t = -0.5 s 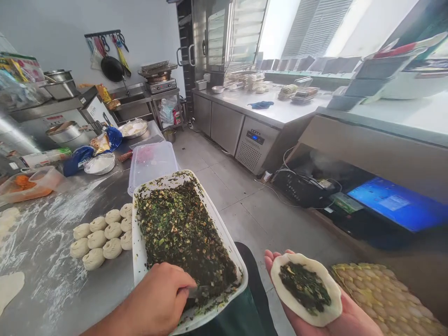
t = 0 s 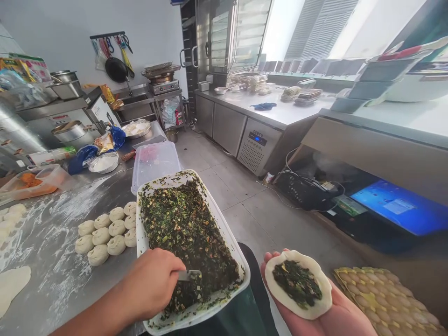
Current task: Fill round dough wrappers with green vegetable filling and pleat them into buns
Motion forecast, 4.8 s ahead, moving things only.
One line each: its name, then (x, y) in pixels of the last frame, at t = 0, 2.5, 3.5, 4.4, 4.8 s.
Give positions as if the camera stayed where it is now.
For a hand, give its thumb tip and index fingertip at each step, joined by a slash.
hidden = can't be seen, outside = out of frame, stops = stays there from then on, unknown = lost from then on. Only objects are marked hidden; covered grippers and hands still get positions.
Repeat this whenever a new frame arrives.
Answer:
metal filling spatula: (186, 275) outside outside outside outside
round dough wrapper for a bun: (298, 284) outside outside outside outside
left hand: (177, 270)/(184, 283) outside outside outside outside
right hand: (303, 273)/(297, 250) outside outside outside outside

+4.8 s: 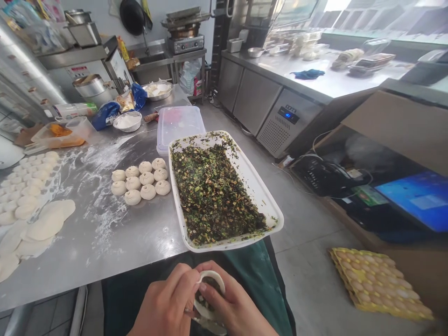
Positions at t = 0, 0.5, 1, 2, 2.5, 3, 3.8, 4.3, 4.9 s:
metal filling spatula: (196, 318) (203, 323) (203, 318) (205, 326) (203, 319) (205, 321) (203, 326) (202, 323) (201, 329)
left hand: (189, 287)/(203, 278) (189, 295)/(205, 288) (193, 291)/(206, 279) (195, 292)/(207, 286) (189, 293)/(205, 276) (192, 298)/(210, 280) (188, 295)/(208, 282) (192, 296)/(210, 280) (189, 296)/(207, 278)
right hand: (200, 281)/(198, 284) (200, 286)/(198, 293) (200, 303)/(196, 284) (202, 287)/(197, 291) (206, 280)/(194, 276) unknown

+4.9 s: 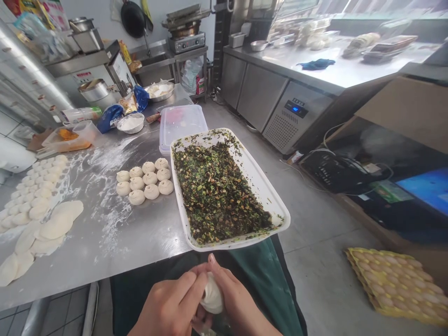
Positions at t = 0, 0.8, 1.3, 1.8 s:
left hand: (192, 296)/(210, 278) (184, 302)/(206, 284) (194, 304)/(204, 289) (194, 308)/(206, 290)

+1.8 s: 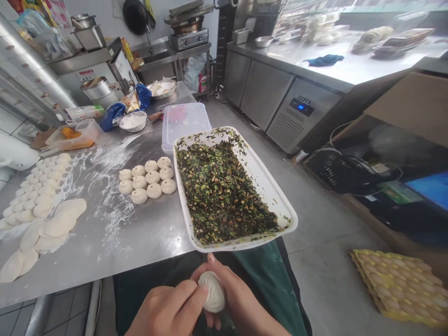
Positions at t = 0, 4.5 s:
round dough wrapper for a bun: (211, 292) (131, 199)
left hand: (199, 312)/(211, 292) (230, 225)/(233, 236)

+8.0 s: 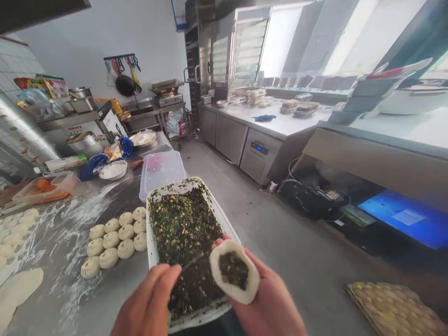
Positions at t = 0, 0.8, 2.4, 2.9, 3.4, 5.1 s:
metal filling spatula: (188, 264) (186, 297) hidden hidden (203, 263) hidden
round dough wrapper for a bun: (234, 271) (291, 282) (225, 261) (224, 265) (234, 272) (226, 270)
left hand: (162, 293)/(183, 267) (178, 292)/(191, 304) unknown
right hand: (239, 247)/(226, 237) (287, 268)/(279, 247) (240, 240)/(224, 235) (236, 237)/(221, 235) (243, 242)/(226, 236) (237, 241)/(223, 239)

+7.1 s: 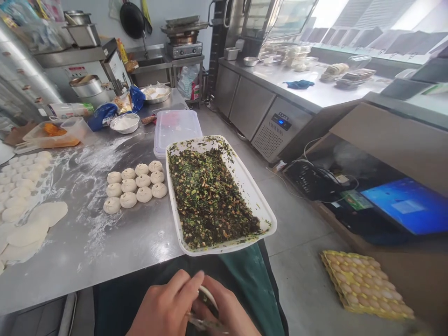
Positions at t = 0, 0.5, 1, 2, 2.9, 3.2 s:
metal filling spatula: (198, 322) (199, 329) (197, 318) (202, 326) (209, 318) (210, 319)
round dough wrapper for a bun: (205, 303) (207, 303) (208, 296) (206, 299) (207, 294) (206, 294)
left hand: (191, 296)/(202, 290) (191, 300)/(204, 294) (190, 290)/(200, 287) (195, 298)/(207, 285) (194, 291)/(205, 281) (194, 294)/(206, 281)
right hand: (192, 296)/(192, 300) (199, 310)/(195, 308) (200, 286)/(196, 287) (199, 307)/(199, 300) (199, 284)/(194, 289) (199, 296)/(193, 283)

